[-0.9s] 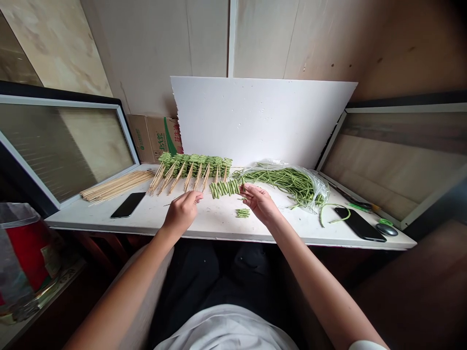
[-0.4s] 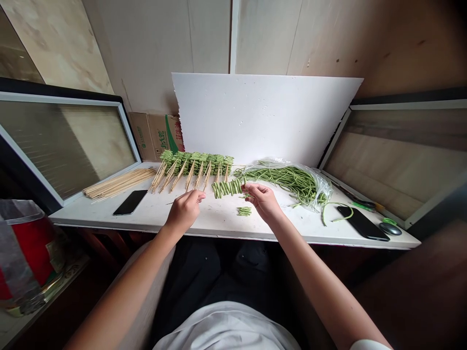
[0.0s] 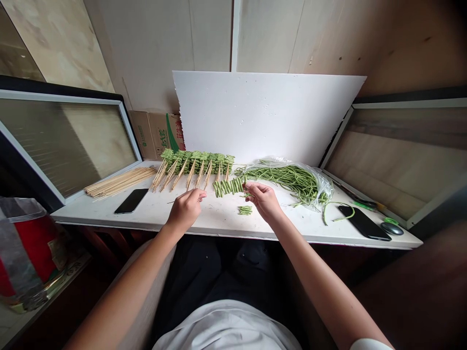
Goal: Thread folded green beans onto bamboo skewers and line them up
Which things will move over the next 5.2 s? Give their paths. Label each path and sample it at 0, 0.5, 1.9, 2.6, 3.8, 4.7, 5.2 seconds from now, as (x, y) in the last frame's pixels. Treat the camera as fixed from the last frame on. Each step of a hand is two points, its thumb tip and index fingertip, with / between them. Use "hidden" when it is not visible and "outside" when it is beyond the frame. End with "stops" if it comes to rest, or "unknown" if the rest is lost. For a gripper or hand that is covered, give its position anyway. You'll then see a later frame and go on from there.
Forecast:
bamboo skewer threaded with green beans: (227, 187) (226, 189) (225, 192) (224, 190) (217, 193) (231, 186) (223, 199)
left hand: (191, 200)/(205, 197) (191, 200)/(205, 198) (189, 199)/(202, 198) (188, 198)/(202, 196) (196, 190)/(201, 193) (196, 192)/(200, 196) (186, 202)/(193, 205)
right hand: (247, 184)/(245, 186) (244, 186)/(244, 189) (241, 191)/(241, 192) (239, 195)/(239, 191) (234, 198)/(230, 194) (242, 187)/(245, 187) (242, 189)/(242, 191)

